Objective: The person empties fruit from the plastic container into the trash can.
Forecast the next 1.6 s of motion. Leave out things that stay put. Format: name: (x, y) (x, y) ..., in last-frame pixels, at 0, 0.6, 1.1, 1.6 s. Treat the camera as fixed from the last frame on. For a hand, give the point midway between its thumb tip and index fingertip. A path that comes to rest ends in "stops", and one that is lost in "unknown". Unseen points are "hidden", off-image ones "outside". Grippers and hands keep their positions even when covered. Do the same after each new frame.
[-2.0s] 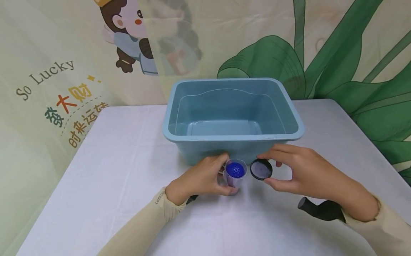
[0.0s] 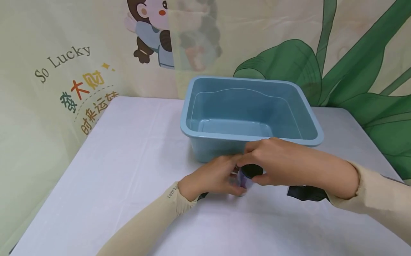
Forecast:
round black lid: (252, 170) (253, 166) (259, 162) (257, 163)
right hand: (245, 178) (247, 173) (268, 173) (266, 176)

